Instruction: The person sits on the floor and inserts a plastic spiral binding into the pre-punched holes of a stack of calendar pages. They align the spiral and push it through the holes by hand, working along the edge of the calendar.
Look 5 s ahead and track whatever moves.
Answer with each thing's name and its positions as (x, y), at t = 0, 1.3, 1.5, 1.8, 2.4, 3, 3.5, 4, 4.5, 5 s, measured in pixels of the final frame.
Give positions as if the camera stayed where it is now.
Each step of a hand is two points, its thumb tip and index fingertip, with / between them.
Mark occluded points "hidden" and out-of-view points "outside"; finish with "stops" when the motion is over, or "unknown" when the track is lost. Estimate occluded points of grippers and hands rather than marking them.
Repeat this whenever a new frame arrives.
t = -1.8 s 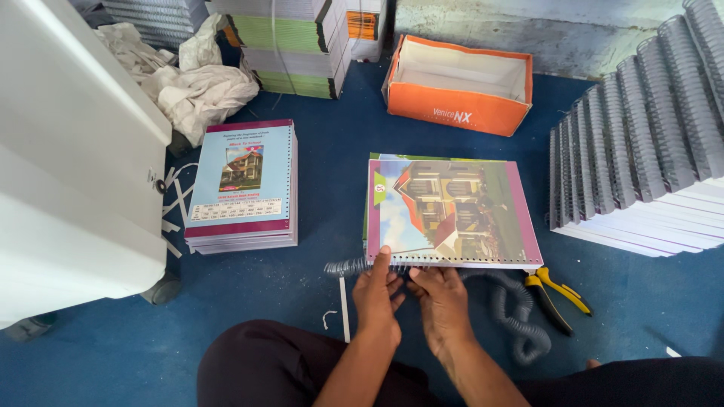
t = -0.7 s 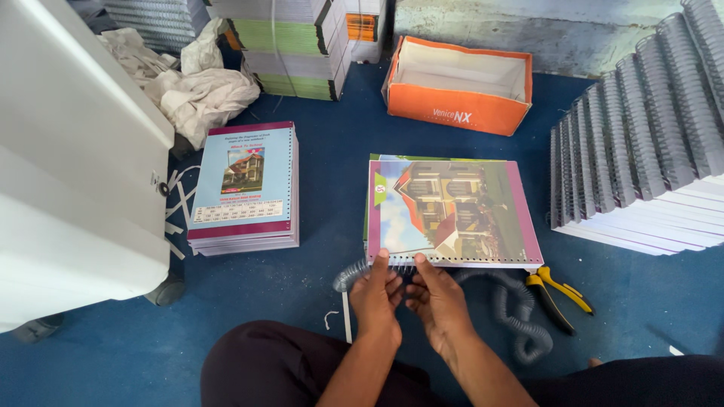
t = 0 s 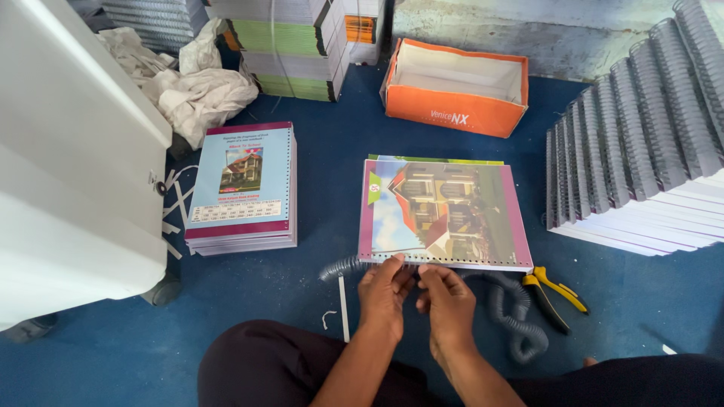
left hand: (397, 258)/(398, 258) (376, 256)/(382, 259) (376, 249)/(385, 262) (366, 259)/(374, 258) (362, 260)/(372, 257) (373, 261)/(379, 263) (394, 264)/(393, 264) (408, 266)/(402, 271) (408, 263)/(407, 267) (408, 257)/(408, 271)
right hand: (423, 270)/(422, 274) (422, 263)/(417, 261) (415, 273)/(421, 256) (422, 261)/(415, 267) (417, 260)/(412, 267) (417, 261)/(413, 272) (425, 272)/(424, 282) (431, 274)/(431, 277) (433, 267)/(430, 278) (437, 267)/(426, 275)

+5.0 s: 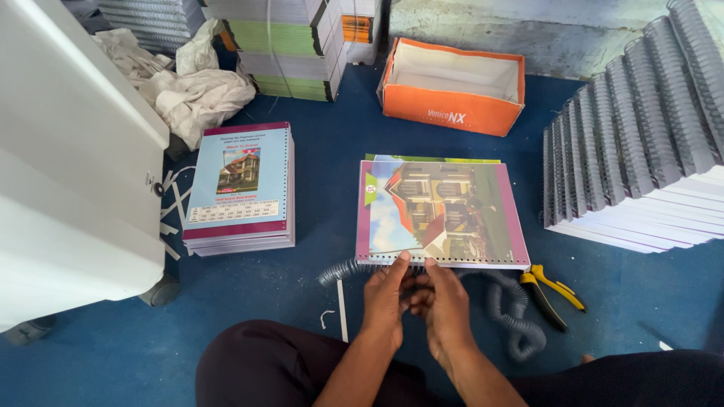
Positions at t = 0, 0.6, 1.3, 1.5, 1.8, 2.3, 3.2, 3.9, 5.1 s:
left hand: (404, 255)/(405, 268) (374, 257)/(377, 262) (371, 259)/(375, 258) (371, 255)/(375, 261) (367, 253)/(376, 252) (378, 257)/(376, 267) (370, 253)/(380, 264) (406, 263)/(410, 263) (407, 259)/(412, 270)
right hand: (433, 264)/(423, 273) (431, 259)/(420, 268) (432, 256)/(421, 269) (423, 264)/(420, 260) (419, 269)/(427, 252) (418, 261)/(417, 254) (424, 264)/(416, 266) (431, 270)/(429, 274) (437, 260)/(423, 274)

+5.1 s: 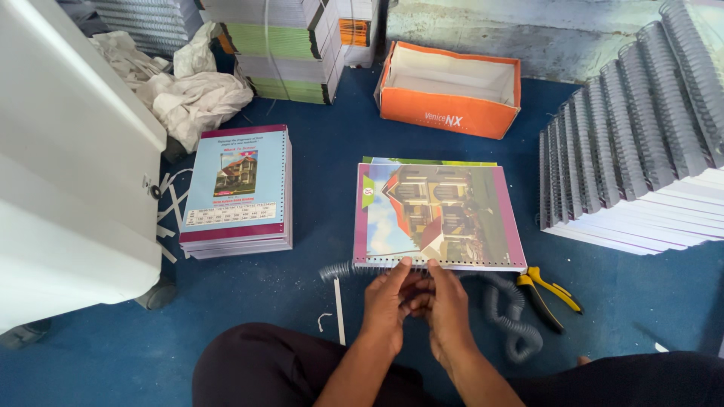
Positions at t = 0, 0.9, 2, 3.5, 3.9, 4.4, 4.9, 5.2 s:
left hand: (405, 261)/(410, 273) (371, 260)/(373, 266) (364, 256)/(368, 257) (404, 262)/(406, 260) (405, 260)/(407, 261) (390, 260)/(399, 258) (379, 258)/(380, 261) (374, 253)/(382, 258)
right hand: (435, 262)/(421, 277) (432, 266)/(422, 257) (420, 266)/(422, 258) (430, 273)/(431, 278) (442, 269)/(441, 276) (441, 265)/(429, 264) (436, 260)/(428, 257) (429, 264)/(431, 255)

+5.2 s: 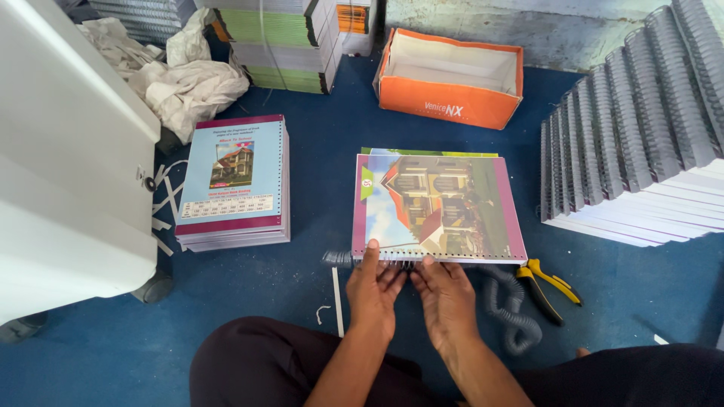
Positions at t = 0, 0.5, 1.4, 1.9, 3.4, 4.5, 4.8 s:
left hand: (373, 247)/(381, 252) (376, 249)/(377, 261) (379, 254)/(382, 253) (396, 254)/(396, 257) (378, 259)/(380, 254) (381, 253)/(377, 259) (379, 251)/(381, 248)
right hand: (429, 258)/(431, 250) (415, 263)/(420, 249) (420, 256)/(420, 261) (441, 262)/(443, 273) (446, 254)/(436, 262) (422, 261)/(427, 245) (424, 253)/(425, 249)

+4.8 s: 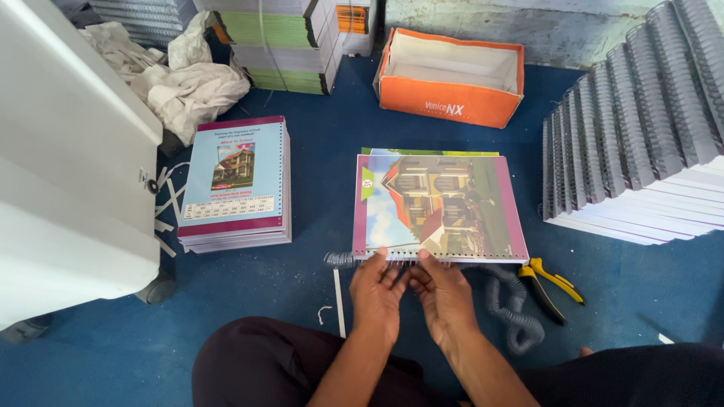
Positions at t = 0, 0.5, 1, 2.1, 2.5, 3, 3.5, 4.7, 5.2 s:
left hand: (380, 251)/(382, 248) (376, 249)/(386, 253) (373, 248)/(387, 254) (405, 256)/(403, 259) (387, 256)/(386, 251) (384, 254)/(382, 255) (388, 256)/(384, 254) (367, 250)/(374, 254) (369, 244)/(378, 259)
right hand: (424, 252)/(426, 249) (420, 259)/(424, 252) (435, 260)/(436, 275) (454, 249)/(443, 267) (454, 254)/(443, 259) (453, 249)/(438, 247) (449, 249)/(441, 255) (430, 251)/(428, 259) (455, 265)/(453, 270)

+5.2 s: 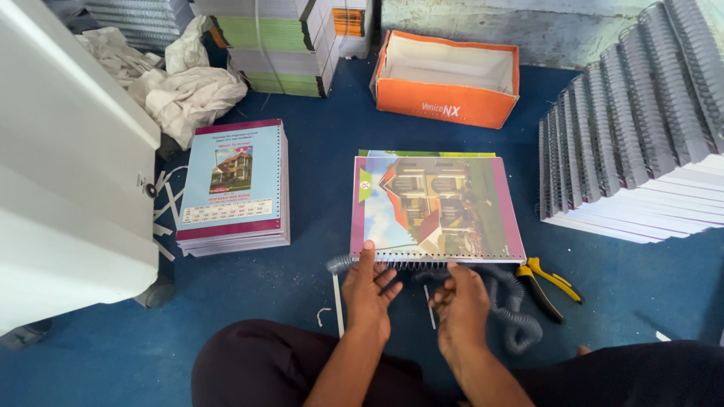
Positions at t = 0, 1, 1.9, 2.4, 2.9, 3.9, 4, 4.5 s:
left hand: (368, 246)/(377, 260) (376, 247)/(377, 260) (369, 261)/(368, 263) (369, 247)/(371, 262) (377, 252)/(375, 263) (388, 262)/(381, 253) (391, 261)/(384, 256) (377, 256)/(376, 256)
right hand: (454, 266)/(452, 271) (459, 255)/(459, 265) (456, 249)/(447, 262) (443, 259)/(441, 255) (430, 256)/(431, 249) (418, 253)/(411, 266) (420, 255)/(408, 261) (426, 248)/(424, 258)

